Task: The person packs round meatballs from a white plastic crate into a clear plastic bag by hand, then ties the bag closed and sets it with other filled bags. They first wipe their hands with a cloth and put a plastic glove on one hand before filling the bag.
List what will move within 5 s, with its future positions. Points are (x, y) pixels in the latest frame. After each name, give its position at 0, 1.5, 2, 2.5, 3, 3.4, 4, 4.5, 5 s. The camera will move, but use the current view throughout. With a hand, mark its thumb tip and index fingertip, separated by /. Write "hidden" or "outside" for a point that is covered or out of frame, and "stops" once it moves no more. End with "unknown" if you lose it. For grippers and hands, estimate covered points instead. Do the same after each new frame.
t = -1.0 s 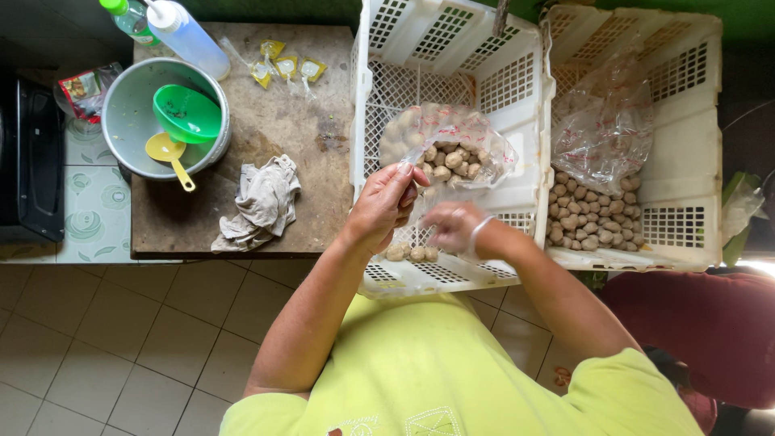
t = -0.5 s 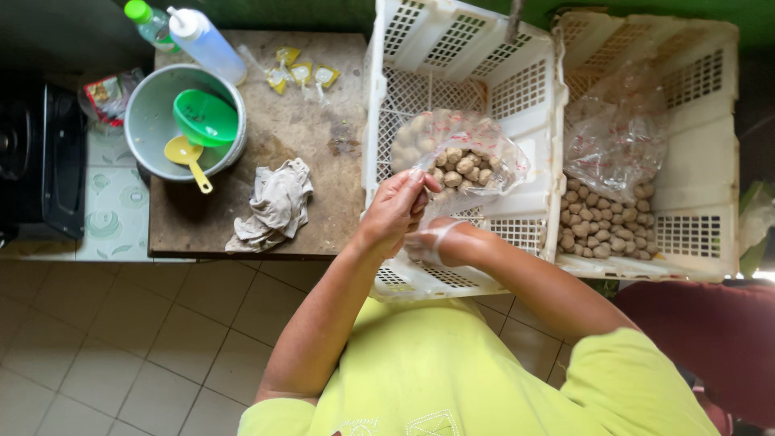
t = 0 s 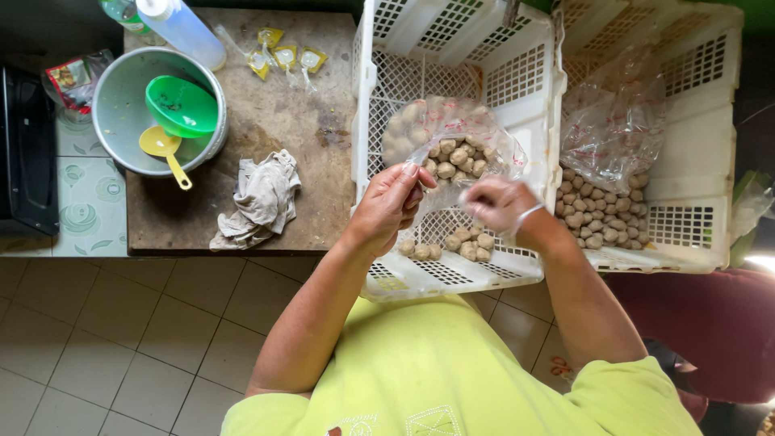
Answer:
left hand: (413, 168)/(427, 187) (398, 165)/(414, 182) (394, 166)/(411, 183) (405, 161)/(419, 179) (424, 161)/(437, 179) (435, 166)/(448, 185) (414, 157)/(429, 176) (401, 157)/(415, 176) (399, 156)/(413, 175)
right hand: (468, 207)/(464, 199) (450, 237)/(438, 232) (461, 202)/(462, 180) (452, 231)/(437, 222) (463, 180)/(465, 152) (496, 241)/(493, 237) (475, 192)/(478, 163) (447, 245)/(455, 231) (469, 238)/(457, 226)

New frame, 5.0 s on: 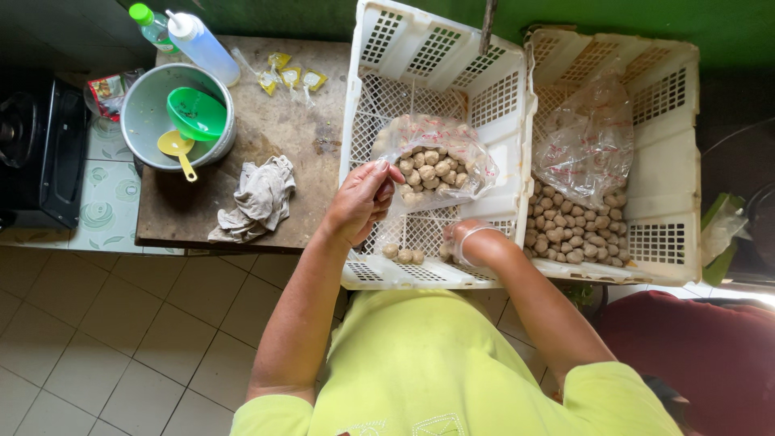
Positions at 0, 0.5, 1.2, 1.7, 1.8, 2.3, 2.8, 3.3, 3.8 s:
left hand: (385, 165)/(396, 182) (389, 163)/(400, 181) (403, 160)/(412, 179) (399, 162)/(410, 181) (397, 163)/(409, 182) (392, 163)/(405, 181) (391, 164)/(403, 182) (394, 161)/(406, 180) (399, 162)/(408, 182)
right hand: (456, 252)/(446, 241) (439, 241)/(439, 232) (445, 245)/(441, 233) (453, 247)/(450, 230) (456, 252)/(451, 236) (436, 238)/(429, 225) (455, 266)/(450, 259) (451, 245)/(443, 238) (462, 259)/(459, 250)

